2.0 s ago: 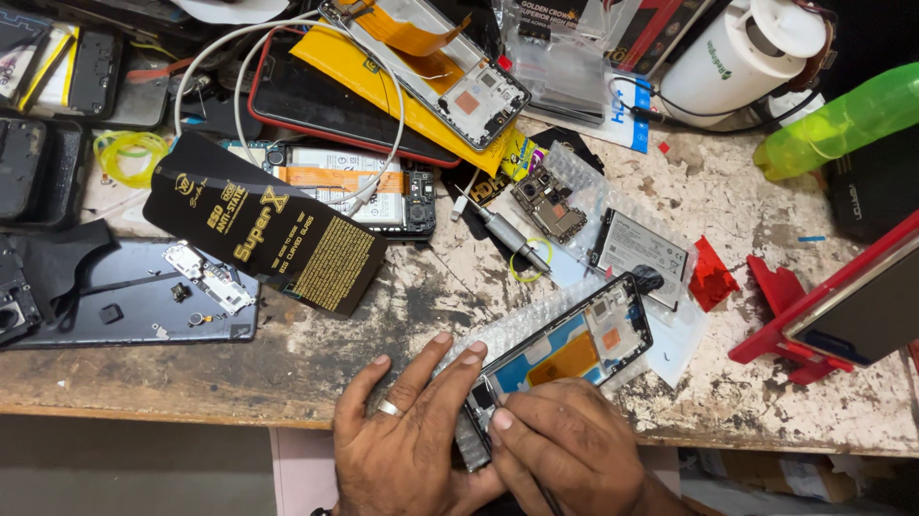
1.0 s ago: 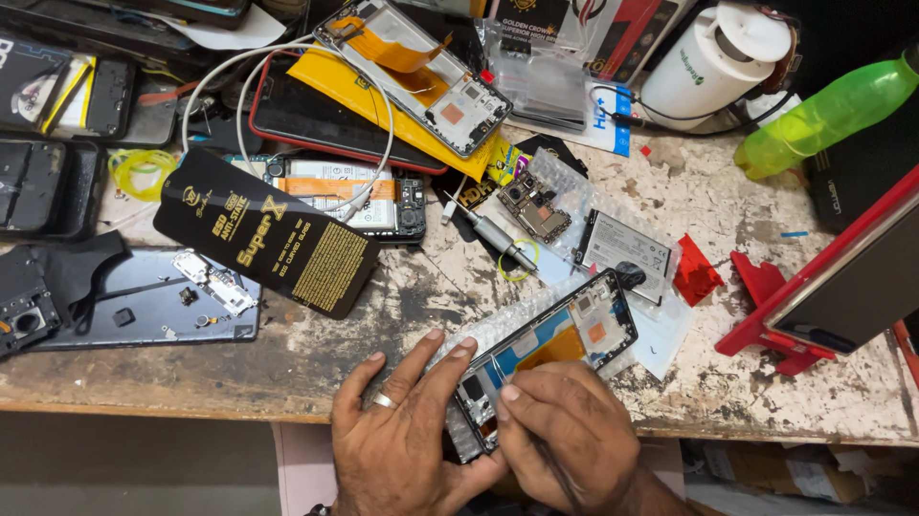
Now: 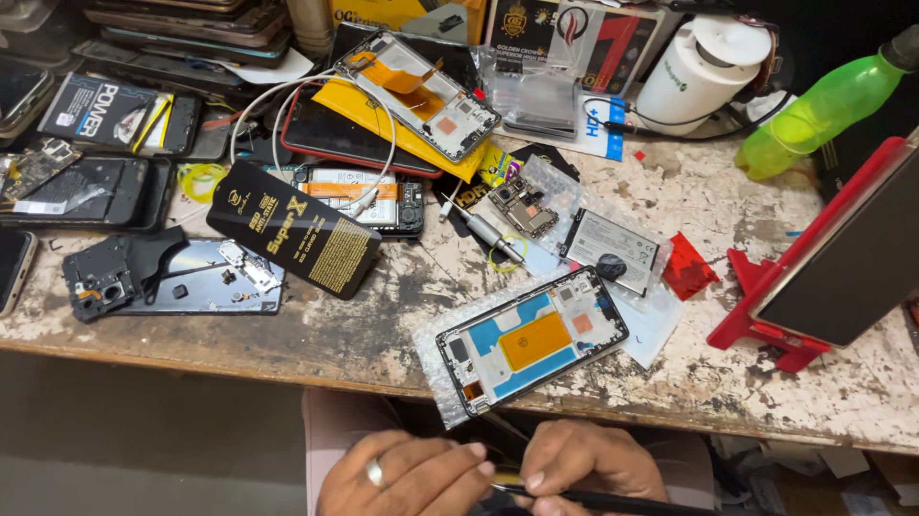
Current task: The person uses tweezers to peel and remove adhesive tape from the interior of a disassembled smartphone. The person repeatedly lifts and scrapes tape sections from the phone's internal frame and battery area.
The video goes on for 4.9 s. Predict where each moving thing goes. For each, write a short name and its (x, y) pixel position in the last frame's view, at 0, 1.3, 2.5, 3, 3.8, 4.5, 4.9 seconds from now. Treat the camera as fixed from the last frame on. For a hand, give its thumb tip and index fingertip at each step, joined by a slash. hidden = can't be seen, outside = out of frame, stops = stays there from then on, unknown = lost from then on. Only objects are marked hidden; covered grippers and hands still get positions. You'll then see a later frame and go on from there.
smartphone frame with blue tape and orange flex: (533, 341) (520, 332) (517, 318) stops
black tweezers: (603, 502) (545, 381) (491, 383) (493, 384) (486, 394) stops
left hand: (478, 473)/(482, 465) (476, 418)/(409, 316) (467, 397)/(419, 328) stops
right hand: (537, 501)/(546, 492) (531, 398)/(545, 374) (471, 364)/(482, 356) (473, 365)/(479, 355) (466, 371)/(470, 358) stops

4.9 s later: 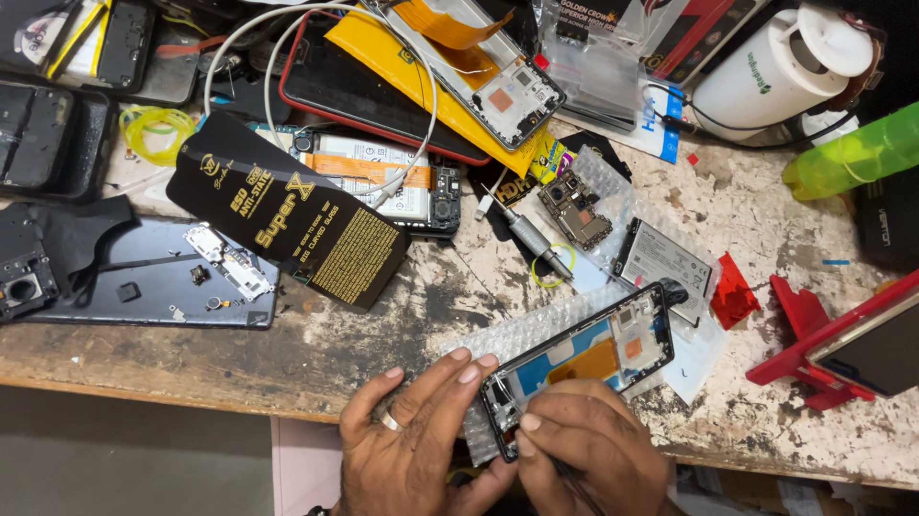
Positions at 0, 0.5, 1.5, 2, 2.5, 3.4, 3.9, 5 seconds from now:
smartphone frame with blue tape and orange flex: (577, 364) (573, 365) (607, 373) (613, 373) (606, 368) (616, 368) (599, 361) (588, 363)
black tweezers: (553, 464) (601, 459) (747, 481) (667, 493) (611, 468) (595, 482) (634, 483) (606, 443)
left hand: (511, 446)/(470, 373) (512, 450)/(460, 357) (466, 404)/(464, 403) (505, 375)/(474, 357) (503, 387)/(488, 360) (500, 386)/(501, 368) (492, 386)/(496, 331) (495, 395)/(499, 338)
right hand: (519, 428)/(534, 421) (567, 429)/(583, 420) (689, 458)/(694, 454) (606, 456)/(622, 439) (561, 433)/(585, 423) (574, 450)/(571, 424) (583, 445)/(600, 435) (566, 411)/(585, 376)

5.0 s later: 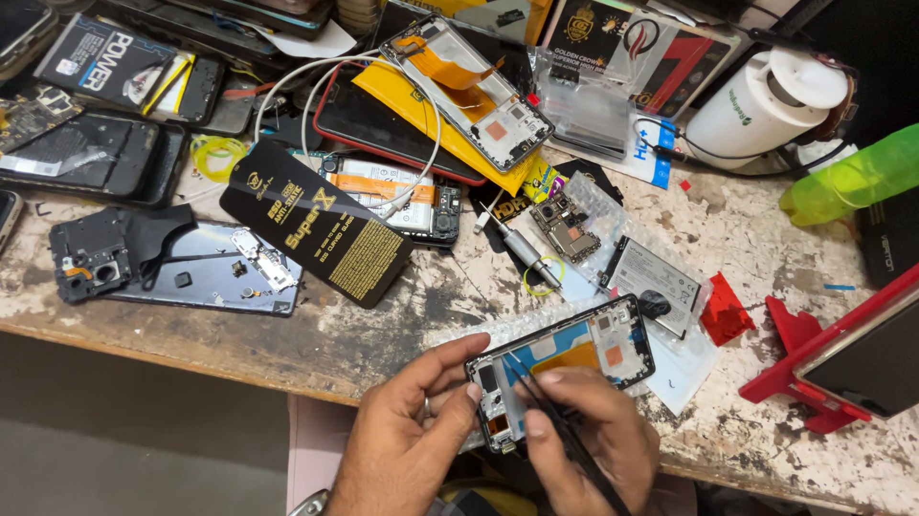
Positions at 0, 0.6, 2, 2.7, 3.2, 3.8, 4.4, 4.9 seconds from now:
smartphone frame with blue tape and orange flex: (560, 367) (558, 362) (564, 360) (566, 365) (564, 366) (579, 367) (567, 416) (570, 474)
black tweezers: (572, 441) (545, 438) (541, 448) (546, 450) (652, 462) (745, 464) (696, 499) (594, 487)
left hand: (475, 396)/(484, 345) (472, 391)/(486, 346) (474, 392)/(488, 342) (477, 389)/(489, 343) (473, 385)/(482, 339) (454, 387)/(463, 341) (457, 440)/(471, 384) (461, 473)/(480, 415)
right hand: (536, 411)/(554, 377) (502, 404)/(525, 395) (500, 409)/(522, 403) (505, 411)/(523, 403) (603, 426)/(635, 413) (671, 427)/(734, 408) (623, 449)/(663, 473) (564, 480)/(560, 462)

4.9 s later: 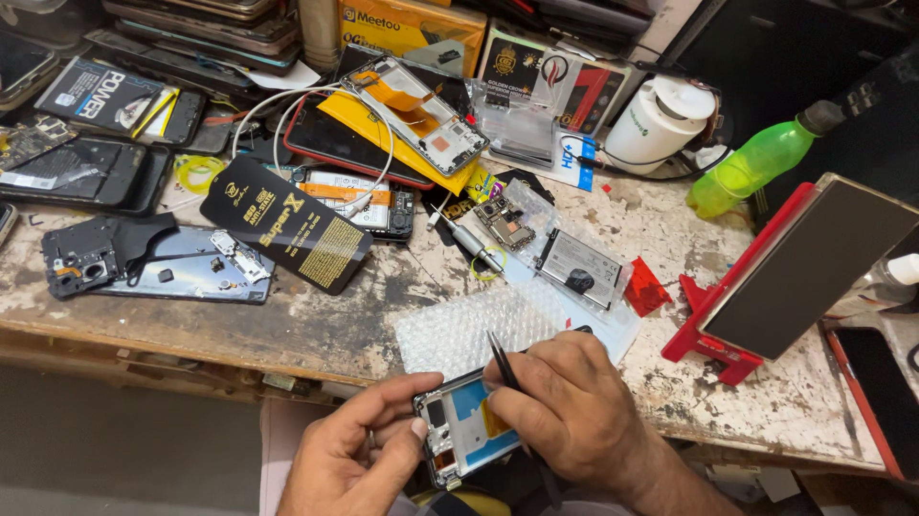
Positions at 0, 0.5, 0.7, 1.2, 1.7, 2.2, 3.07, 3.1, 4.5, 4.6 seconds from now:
black tweezers: (523, 409) (577, 387) (593, 388) (568, 364) (563, 354) (554, 350) (556, 348) (556, 348) (547, 361) (546, 363)
left hand: (417, 432)/(433, 383) (414, 421)/(435, 374) (416, 417)/(435, 369) (426, 411)/(445, 366) (425, 410)/(445, 369) (422, 409)/(442, 367) (416, 405)/(433, 368) stops
right hand: (499, 409)/(494, 390) (542, 366)/(552, 356) (549, 353)/(559, 345) (515, 375)/(523, 350) (490, 373)/(523, 355) (500, 372)/(512, 351) (491, 366)/(512, 349) (493, 365)/(512, 349) (482, 379)/(510, 359) (481, 376)/(511, 360)

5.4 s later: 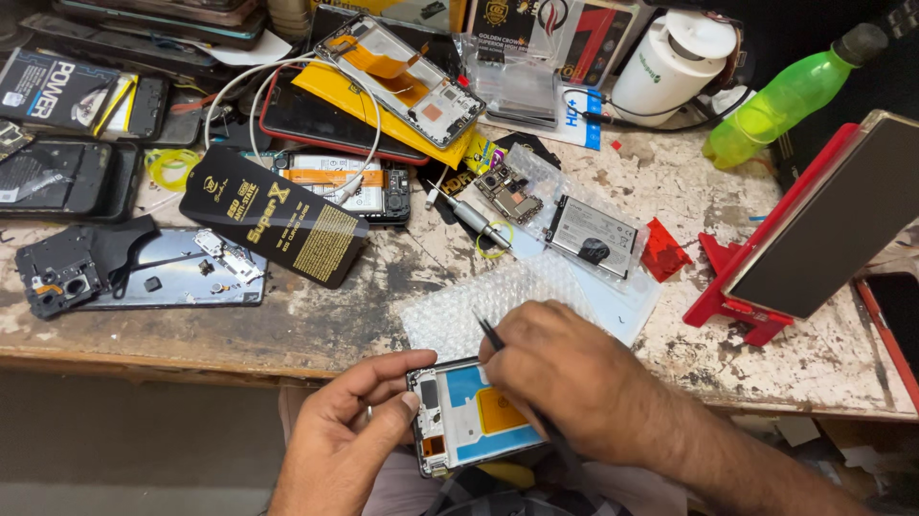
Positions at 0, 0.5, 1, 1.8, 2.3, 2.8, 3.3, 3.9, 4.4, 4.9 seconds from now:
smartphone frame with blue tape and orange flex: (503, 409) (525, 424) (556, 448) (551, 379) (511, 329) (496, 348) (480, 353) (467, 350) stops
black tweezers: (534, 409) (672, 348) (734, 365) (671, 344) (627, 348) (644, 384) (554, 367) (539, 363) (535, 361) (540, 347)
bubble wrap sheet: (488, 312) (488, 312) (488, 312) (488, 312) (519, 360) (522, 298) (478, 305) stops
left hand: (409, 399)/(428, 356) (396, 413)/(417, 368) (396, 443)/(415, 391) (466, 432)/(479, 375) (449, 323)/(448, 293) (477, 407)/(461, 284) (460, 411)/(441, 267) (444, 410)/(432, 278) stops
right hand: (499, 395)/(497, 372) (609, 320)/(623, 304) (683, 390)/(715, 362) (609, 313)/(640, 290) (587, 326)/(612, 311) (594, 351)/(610, 336) (524, 365)/(515, 339) (507, 376)/(506, 352) (501, 388)/(503, 355) (508, 366)/(495, 328)

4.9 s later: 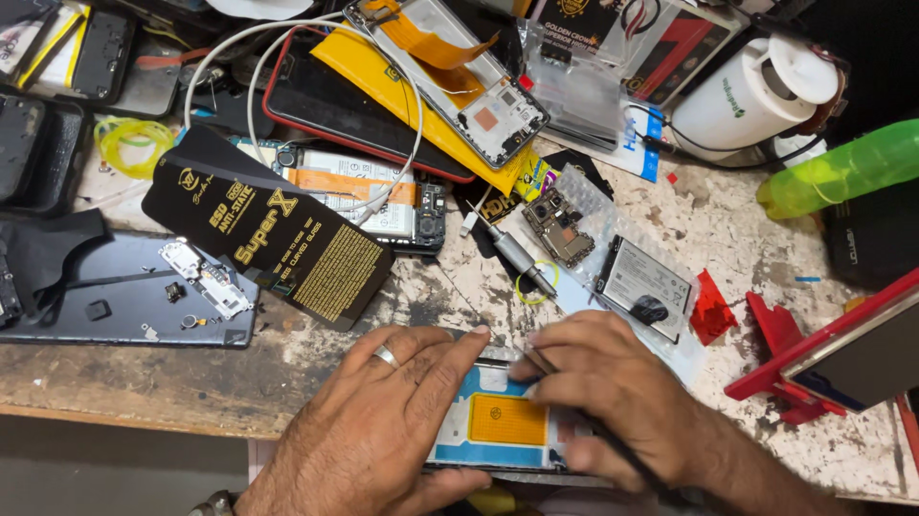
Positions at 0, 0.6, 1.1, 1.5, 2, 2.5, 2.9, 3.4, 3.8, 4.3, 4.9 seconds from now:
smartphone frame with blue tape and orange flex: (508, 417) (514, 416) (548, 403) (559, 413) (558, 412) (556, 411) (558, 411) (558, 411) (558, 414) (576, 411) (577, 413)
black tweezers: (597, 427) (581, 456) (583, 463) (585, 478) (586, 479) (584, 479) (583, 475) (580, 479) (584, 483) (705, 503) outside
bubble wrap sheet: (505, 351) (505, 351) hidden hidden hidden hidden hidden hidden hidden (590, 454) (603, 458)
left hand: (478, 485)/(473, 331) (481, 481)/(481, 347) (535, 464)/(488, 362) (529, 478)/(492, 369) (531, 479)/(495, 373) (530, 477)/(493, 373) (532, 479)/(494, 372) (528, 479)/(493, 374) (530, 482)/(490, 374) (536, 413)/(524, 367) (534, 393)/(531, 384)
right hand: (558, 446)/(541, 393) (542, 430)/(563, 420) (553, 437)/(573, 427) (550, 442)/(566, 432) (549, 447)/(563, 434) (549, 447)/(561, 434) (548, 446)/(562, 432) (548, 449)/(561, 439) (550, 451)/(566, 441) (662, 477)/(691, 470) (706, 509)/(737, 502)

